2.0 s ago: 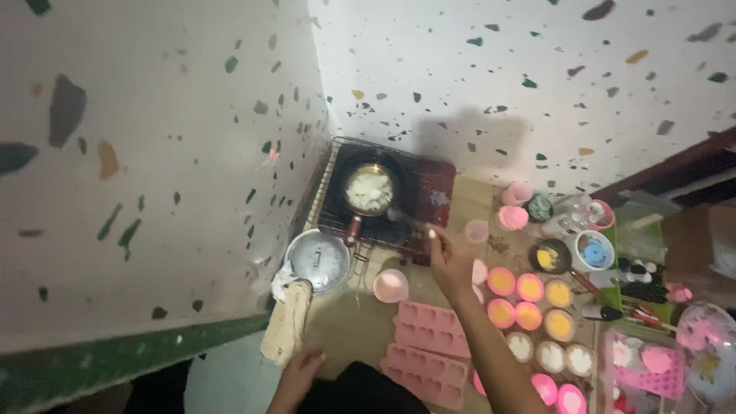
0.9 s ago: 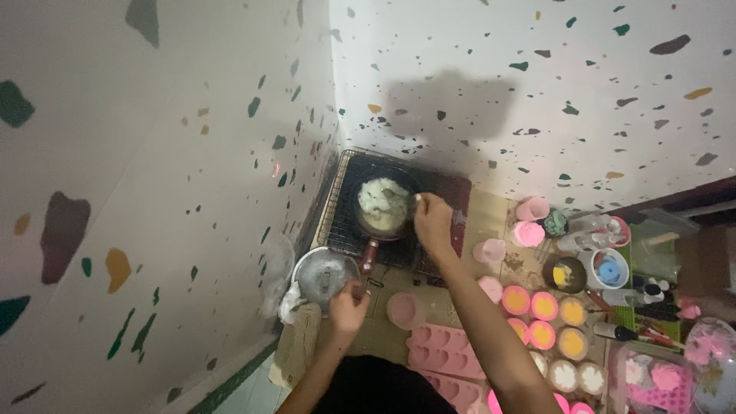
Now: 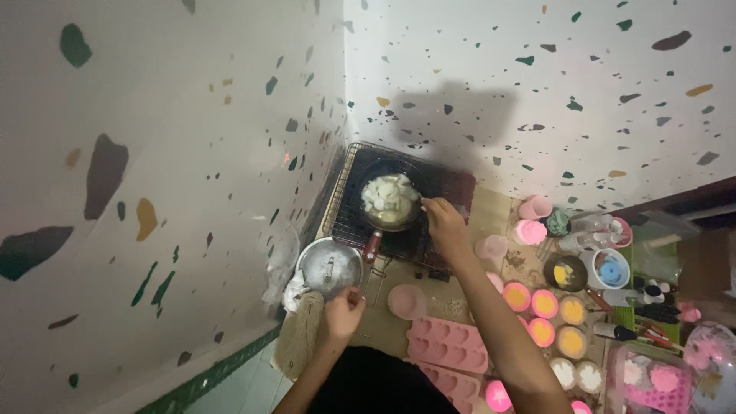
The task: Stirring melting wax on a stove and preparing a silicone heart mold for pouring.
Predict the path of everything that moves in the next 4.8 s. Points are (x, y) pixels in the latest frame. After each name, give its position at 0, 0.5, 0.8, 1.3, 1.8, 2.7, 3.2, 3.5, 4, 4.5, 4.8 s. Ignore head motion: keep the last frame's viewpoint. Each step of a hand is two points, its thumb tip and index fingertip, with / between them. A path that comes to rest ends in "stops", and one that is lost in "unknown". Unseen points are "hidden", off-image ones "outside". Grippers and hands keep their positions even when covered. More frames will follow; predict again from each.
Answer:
metal spoon: (411, 201) (403, 210) (390, 204) (408, 215) (417, 220) (391, 224) (412, 221) (423, 222) (420, 227) (418, 225) (403, 224)
left hand: (363, 299)/(357, 291) (360, 305)/(354, 297) (360, 309)/(354, 300) (361, 312)/(355, 303) (359, 313)/(354, 305) (364, 320)/(358, 310) (361, 321)/(356, 314) (363, 319)/(357, 313) (381, 257)/(364, 260) stops
right hand: (427, 208)/(423, 200) (420, 219)/(414, 212) (404, 221)/(400, 213) (421, 227)/(420, 221) (434, 229)/(431, 225) (409, 235)/(403, 228) (432, 231)/(428, 225) (445, 231)/(441, 227) (437, 234)/(436, 231) (437, 223)/(438, 227) (413, 223)/(415, 219)

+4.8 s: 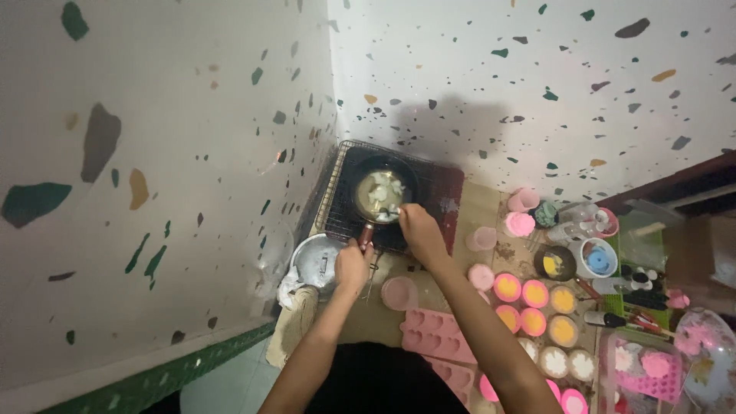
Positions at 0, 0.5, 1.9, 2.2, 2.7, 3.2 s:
metal spoon: (392, 213) (390, 217) (411, 200) (401, 210) (399, 207) (416, 209)
left hand: (370, 244)/(358, 249) (370, 240)/(359, 247) (367, 270)/(355, 274) (355, 329)/(346, 338) (315, 393)/(316, 384) unknown
right hand: (402, 211)/(404, 208) (405, 218)/(406, 222) (423, 218)/(423, 210) (418, 218)/(412, 215) (410, 223)/(408, 216) (432, 219)/(431, 213)

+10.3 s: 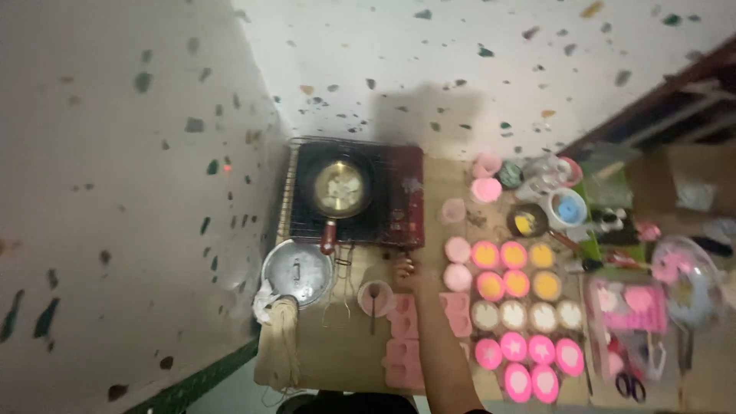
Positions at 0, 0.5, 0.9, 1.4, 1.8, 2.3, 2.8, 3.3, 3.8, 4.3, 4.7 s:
pink silicone heart mold: (428, 315) (428, 315) (428, 315) (430, 319) (440, 314) (469, 341) (446, 329) (402, 337) (411, 339) (416, 343) (403, 347)
right hand: (413, 252)/(412, 257) (529, 341)/(524, 342) (454, 302)/(453, 296) (424, 287)/(424, 285) (448, 313)/(450, 311) (516, 334)/(512, 318) (468, 278)/(466, 274) (433, 289)/(437, 291) (454, 296)/(459, 296) (452, 291)/(456, 290) (443, 284)/(445, 281)

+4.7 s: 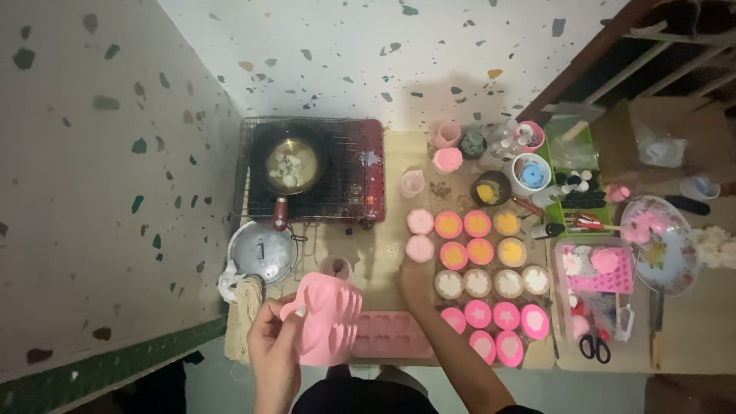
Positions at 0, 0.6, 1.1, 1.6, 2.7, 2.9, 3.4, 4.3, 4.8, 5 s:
pink silicone heart mold: (327, 319) (328, 322) (334, 324) (340, 321) (434, 364) (434, 365) (434, 367) (429, 328) (440, 328) (444, 326)
left hand: (298, 311)/(293, 321) (301, 314)/(296, 325) (311, 315)/(305, 322) (328, 302)/(327, 280) (437, 333)/(443, 312) (438, 335)/(446, 315) (452, 342)/(452, 319) (427, 304)/(423, 293) (438, 304)/(429, 286) (442, 303)/(435, 283)
right hand: (401, 259)/(405, 256) (394, 251)/(396, 248) (390, 239)/(393, 235) (392, 245)/(396, 239) (485, 334)/(487, 327) (490, 343)/(491, 337) (490, 343)/(487, 343) (574, 331)/(576, 326) (536, 335)/(543, 336) (532, 336)/(537, 338)

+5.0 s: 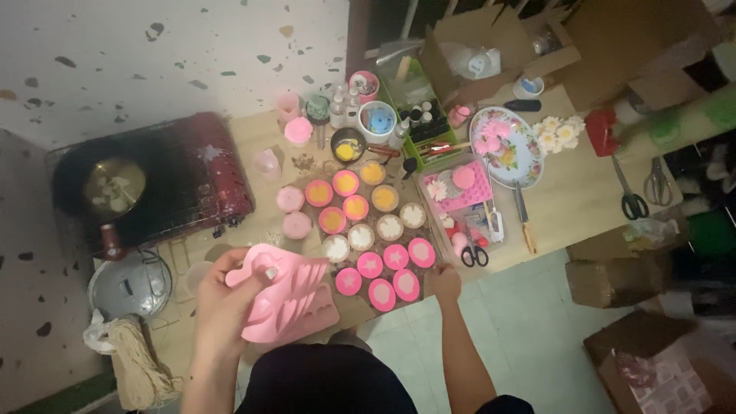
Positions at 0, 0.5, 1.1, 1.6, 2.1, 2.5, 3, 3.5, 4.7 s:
pink silicone heart mold: (282, 292) (291, 291) (290, 323) (278, 342) (273, 337) (274, 336) (270, 336) (267, 320) (271, 293)
long wooden skewer: (430, 228) (423, 220) (441, 306) (444, 310) (445, 322) (447, 317) (434, 333) (376, 281) (289, 251)
left hand: (269, 271)/(262, 254) (282, 270)/(275, 249) (290, 303)/(281, 262) (282, 319)/(283, 291) (271, 308)/(283, 289) (263, 300)/(278, 279) (263, 294)/(279, 277) (256, 286)/(274, 273) (265, 262)/(275, 256)
right hand: (435, 267)/(440, 267) (433, 250)/(426, 245) (337, 304)/(344, 300) (341, 303)/(354, 301) (332, 304)/(343, 301) (330, 302)/(335, 297) (321, 308)/(316, 304) (339, 298)/(319, 295) (272, 281)/(272, 261)

